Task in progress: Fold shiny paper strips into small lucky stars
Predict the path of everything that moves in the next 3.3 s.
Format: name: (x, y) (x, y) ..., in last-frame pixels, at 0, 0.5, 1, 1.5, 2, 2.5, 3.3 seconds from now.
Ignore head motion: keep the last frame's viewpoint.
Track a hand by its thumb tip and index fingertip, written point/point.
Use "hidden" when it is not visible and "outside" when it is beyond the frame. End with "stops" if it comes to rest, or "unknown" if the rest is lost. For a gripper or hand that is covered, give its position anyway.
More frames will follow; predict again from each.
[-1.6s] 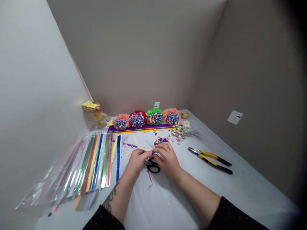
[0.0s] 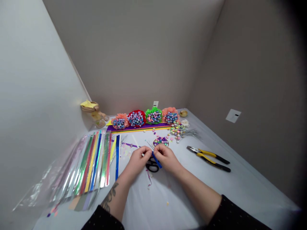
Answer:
shiny blue paper strip star: (153, 156) (152, 152) stops
left hand: (151, 152)/(152, 156) (149, 152)/(151, 154) (149, 153)/(155, 150) (149, 152)/(154, 150) (151, 153)/(152, 155) stops

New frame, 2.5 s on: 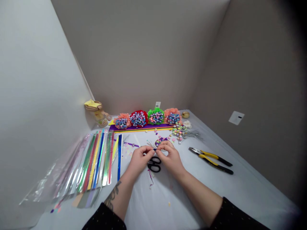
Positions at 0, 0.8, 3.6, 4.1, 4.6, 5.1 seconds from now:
shiny blue paper strip star: (155, 149) (154, 151) (145, 145) (152, 149) (153, 151) (153, 153)
left hand: (154, 152)/(154, 153) (153, 150)/(153, 155) (144, 145)/(145, 149) (151, 147)/(152, 151) (152, 149)/(152, 152) (151, 150)/(151, 154)

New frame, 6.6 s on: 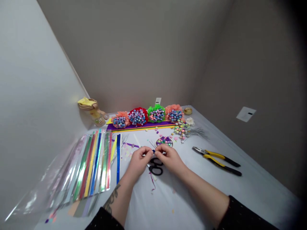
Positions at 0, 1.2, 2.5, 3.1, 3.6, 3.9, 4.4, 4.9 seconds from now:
shiny blue paper strip star: (154, 151) (155, 152) (154, 153) (140, 145) (132, 142) (133, 142) (135, 143) (139, 144)
black-handled scissors: (153, 166) (153, 166) (153, 166) (152, 167) (152, 153) (148, 155) (148, 156) (150, 163)
left hand: (153, 152)/(153, 155) (153, 152)/(154, 155) (152, 152)/(151, 148) (137, 145)/(138, 147) (131, 143)/(132, 146) (133, 143)/(134, 147) (135, 144)/(136, 147) (141, 146)/(142, 150)
right hand: (156, 152)/(157, 154) (157, 152)/(157, 154) (156, 153)/(156, 155) (159, 172)/(158, 167) (154, 163)/(153, 160) (152, 164)/(151, 162) (152, 164)/(151, 163) (156, 158)/(156, 162)

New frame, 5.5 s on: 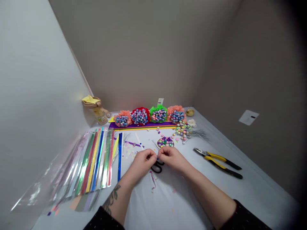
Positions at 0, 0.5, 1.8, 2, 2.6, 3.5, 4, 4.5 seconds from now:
left hand: (156, 157)/(157, 161) (155, 156)/(157, 158) (156, 154)/(155, 156) (154, 153)/(154, 155) (156, 157)/(156, 160) (156, 155)/(156, 159) stops

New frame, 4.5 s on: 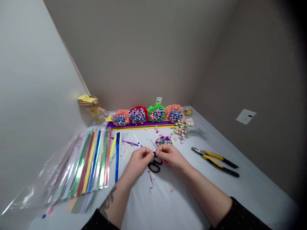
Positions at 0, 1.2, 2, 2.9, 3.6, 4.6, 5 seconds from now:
left hand: (154, 154)/(154, 158) (153, 153)/(155, 156) (151, 155)/(154, 152) stops

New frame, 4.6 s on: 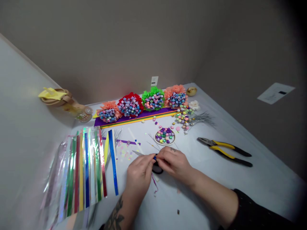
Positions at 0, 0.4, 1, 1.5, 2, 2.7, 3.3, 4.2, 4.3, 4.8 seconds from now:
right hand: (160, 159)/(156, 162) (161, 159)/(157, 162) (157, 158)/(159, 161) (158, 157)/(160, 161) (161, 158)/(158, 162) (161, 159)/(159, 164) (158, 159)/(161, 163) (160, 161)/(159, 167) (160, 161)/(160, 168) (157, 160)/(159, 165)

